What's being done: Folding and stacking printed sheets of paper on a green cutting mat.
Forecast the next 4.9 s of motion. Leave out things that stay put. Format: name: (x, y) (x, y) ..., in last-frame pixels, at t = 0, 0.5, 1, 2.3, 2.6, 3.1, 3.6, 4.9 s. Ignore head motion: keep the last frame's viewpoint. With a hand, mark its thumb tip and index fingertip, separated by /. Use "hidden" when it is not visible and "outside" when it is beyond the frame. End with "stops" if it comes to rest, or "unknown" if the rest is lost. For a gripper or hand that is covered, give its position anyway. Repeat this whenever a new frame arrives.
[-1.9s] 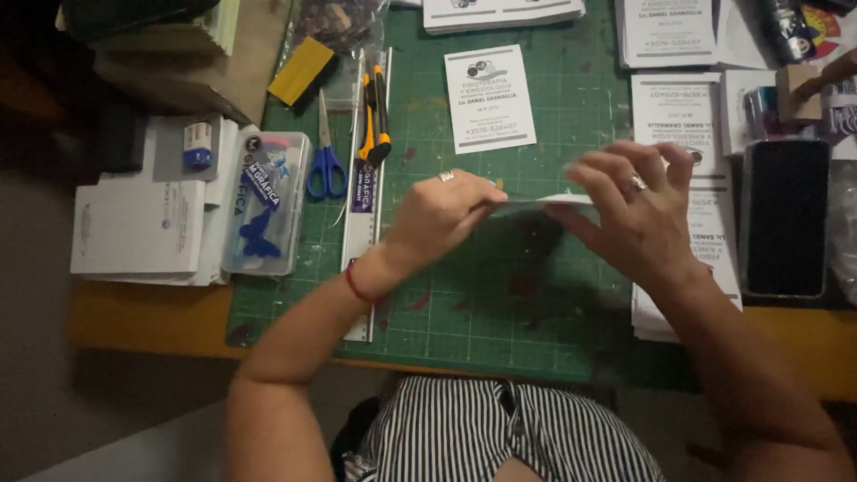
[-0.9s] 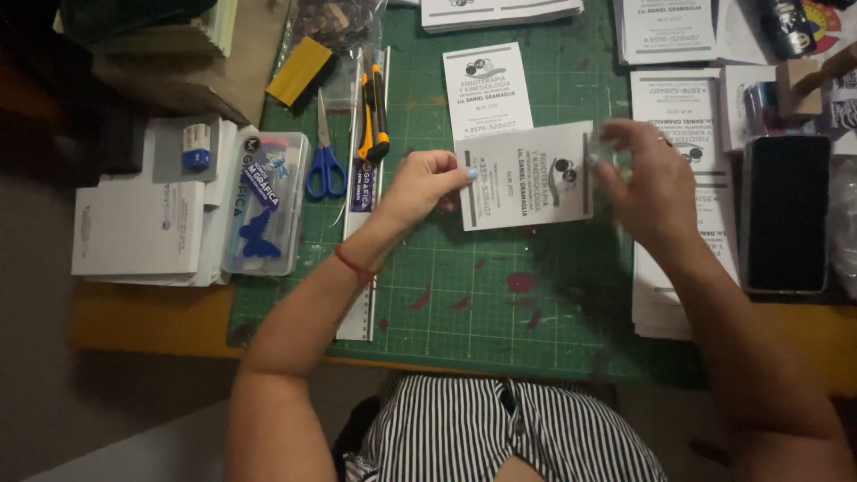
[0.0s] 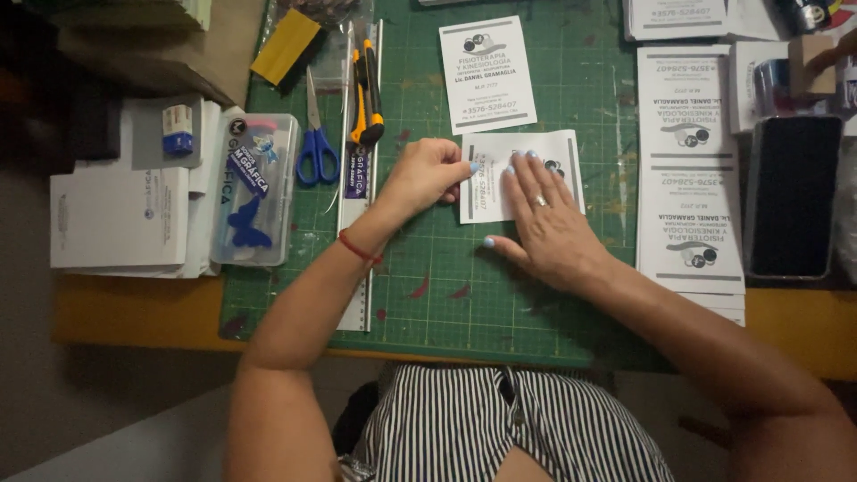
printed paper sheet: (521, 177) (520, 176) (520, 176) (521, 174) (521, 167) (533, 169) (529, 154) (520, 82)
left hand: (468, 169)/(466, 177) (468, 169)/(467, 176) (467, 169)/(466, 176) (471, 166)/(465, 175) (471, 163)/(467, 169) (481, 162)/(476, 168) (472, 152)/(471, 157) (460, 121)/(461, 125)
right hand: (481, 240)/(505, 177) (512, 224)/(545, 163) (568, 191)/(559, 156) (576, 206)/(583, 117) (624, 140)/(618, 121) (596, 150)/(594, 170) (602, 156)/(598, 192) (528, 151)/(517, 152)

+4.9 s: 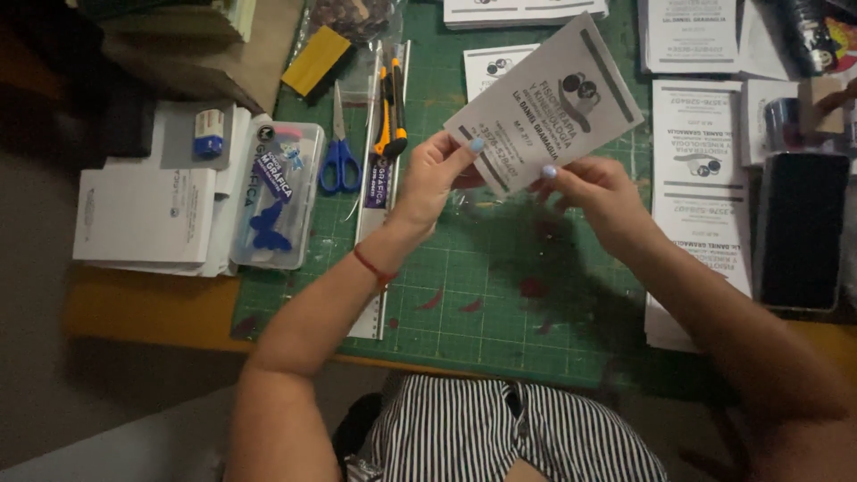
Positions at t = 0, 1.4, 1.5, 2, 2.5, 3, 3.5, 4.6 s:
printed paper sheet: (544, 107) (513, 96) stops
printed paper sheet: (699, 198) (699, 198) (699, 198) (701, 197) (703, 197) (708, 199) (661, 114) (621, 141)
left hand: (485, 140)/(485, 144) (512, 183)/(503, 204) (513, 183)/(504, 205) (511, 185)/(506, 204) (511, 185)/(505, 203) (512, 185)/(504, 203) (535, 236)/(551, 174) (487, 178)/(506, 155)
right hand: (547, 172)/(536, 173) (663, 113)/(660, 108) (676, 123)/(694, 110) (640, 166)/(689, 114) (666, 156)/(691, 119) (698, 135)/(713, 174) (749, 106)/(715, 106) (641, 142)/(653, 131)

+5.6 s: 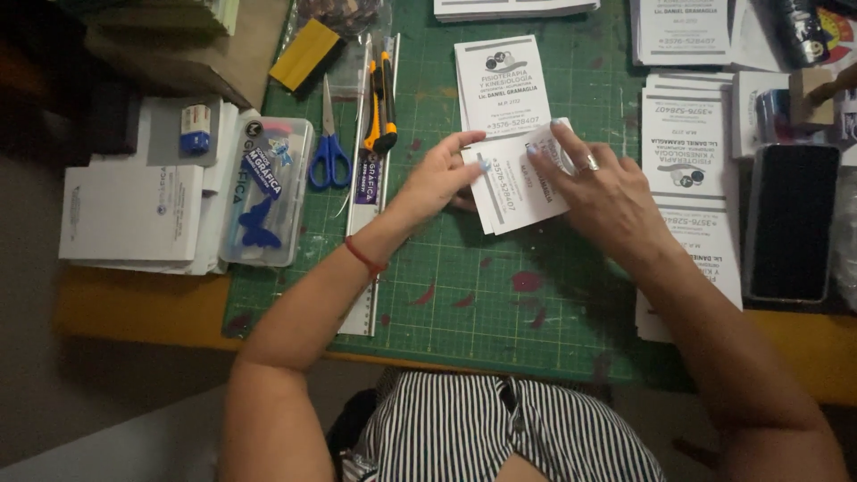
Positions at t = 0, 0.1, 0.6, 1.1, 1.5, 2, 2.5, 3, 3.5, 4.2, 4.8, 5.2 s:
printed paper sheet: (526, 177) (526, 177) (545, 164) (539, 167) (545, 165) (542, 162) (542, 164) (542, 163) (537, 159) (529, 158) (534, 168) (538, 173)
left hand: (485, 172)/(486, 134) (484, 173)/(488, 129) (483, 165)/(496, 114) (479, 171)/(495, 125) (492, 164)/(502, 157) (489, 156)/(497, 154) (490, 162)/(497, 160) (487, 161)/(495, 161) (477, 156)/(489, 154) (470, 154)/(486, 149) (478, 156)/(493, 152) (486, 159)/(497, 155)
right hand: (576, 197)/(535, 156) (563, 209)/(527, 155) (559, 202)/(574, 114) (569, 186)/(578, 131) (569, 175)/(593, 133) (572, 175)/(580, 136) (577, 171)/(580, 141) (577, 170)/(580, 142) (579, 174)/(573, 152) (593, 155)/(586, 153) (592, 159)/(585, 149) (605, 148)/(594, 146)

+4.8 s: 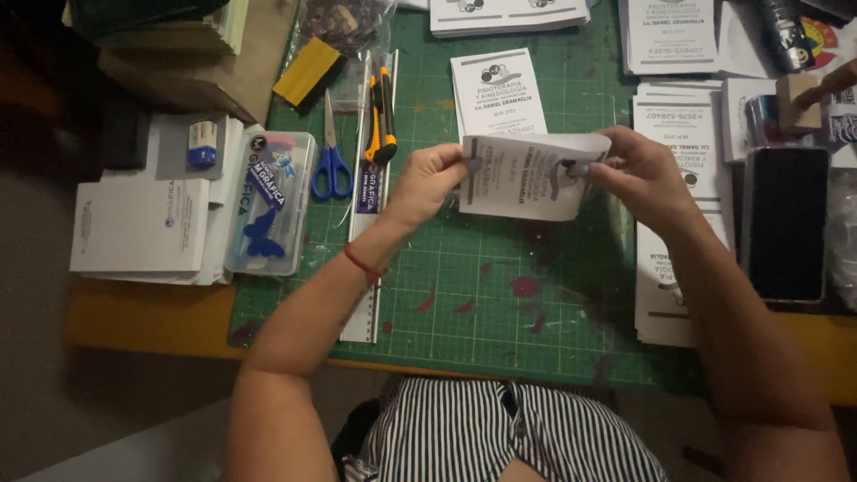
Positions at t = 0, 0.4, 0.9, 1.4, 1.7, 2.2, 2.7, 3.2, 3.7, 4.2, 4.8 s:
printed paper sheet: (529, 175) (533, 179) (524, 160) (524, 156) (521, 149) (523, 158) (529, 153) (527, 100) (505, 101) (495, 97) (495, 97)
left hand: (475, 164)/(489, 160) (482, 167)/(493, 163) (471, 154)/(479, 152) (471, 151)/(478, 147) (468, 149)/(474, 147) (471, 154)/(476, 156) (479, 162)/(480, 164) (478, 149)/(480, 145) (496, 190)/(507, 178) (494, 190)/(504, 176) (478, 183)/(480, 173)
right hand: (585, 165)/(578, 156) (597, 155)/(587, 152) (569, 181)/(568, 197) (577, 173)/(587, 203) (584, 165)/(587, 192) (601, 150)/(594, 157) (604, 151)/(595, 167) (556, 142)/(549, 127) (537, 93)/(533, 106) (542, 88)/(561, 106) (559, 162)/(553, 145)

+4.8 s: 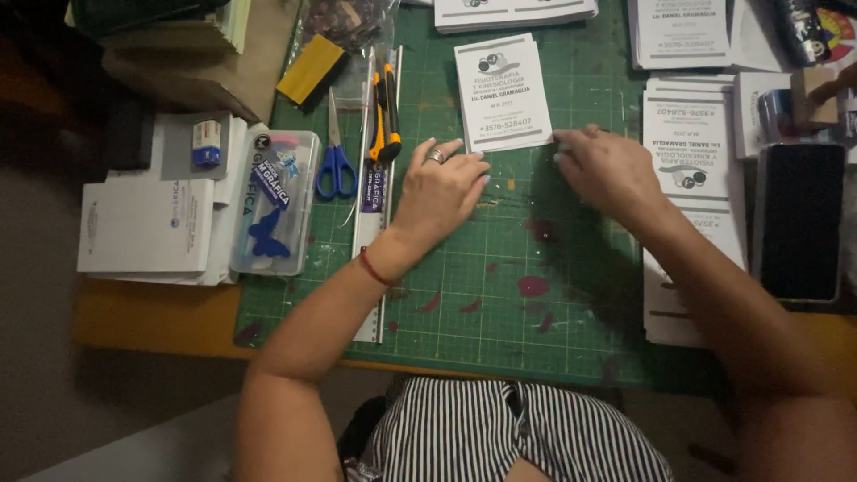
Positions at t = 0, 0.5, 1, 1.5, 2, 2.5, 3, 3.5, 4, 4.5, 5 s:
printed paper sheet: (692, 205) (692, 205) (688, 209) (684, 219) (682, 220) (683, 220) (675, 220) (677, 220) (590, 174) (513, 186) (544, 224)
left hand: (484, 180)/(487, 170) (482, 177)/(488, 163) (488, 178)/(494, 165) (490, 180)/(494, 166) (487, 181)/(493, 167) (487, 182)/(493, 169) (488, 180)/(494, 168) (489, 173)/(496, 164) (456, 158)/(539, 190) (493, 195)/(499, 185) (504, 199)/(518, 220)
right hand: (567, 158)/(561, 141) (634, 122)/(633, 96) (626, 168)/(667, 124) (647, 160)/(642, 99) (641, 160)/(634, 104) (635, 158)/(638, 113) (640, 155)/(642, 106) (651, 143)/(662, 81) (745, 167)/(760, 216) (547, 271)/(557, 261) (604, 187)/(605, 186)

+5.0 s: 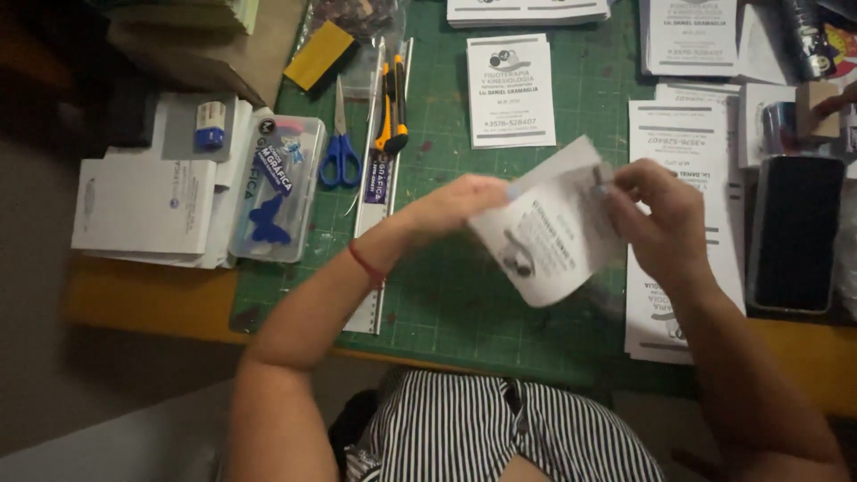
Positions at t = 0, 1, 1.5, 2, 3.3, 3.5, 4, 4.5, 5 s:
printed paper sheet: (549, 225) (542, 164) (543, 167) (541, 167) (545, 162) (544, 160) (546, 161) (548, 178) (554, 322)
left hand: (510, 198)/(523, 220) (508, 188)/(507, 134) (509, 186)/(513, 143) (511, 180)/(511, 150) (504, 170)/(497, 146) (498, 161)/(494, 143) (497, 151)/(494, 146) (492, 152)/(491, 154) (523, 259)/(535, 258)
right hand: (610, 191)/(611, 190) (591, 185)/(590, 170) (594, 185)/(586, 181) (591, 187)/(584, 186) (600, 169)/(585, 180) (601, 166)/(588, 178) (606, 166)/(589, 176) (609, 174)/(584, 171) (540, 262)/(538, 236)

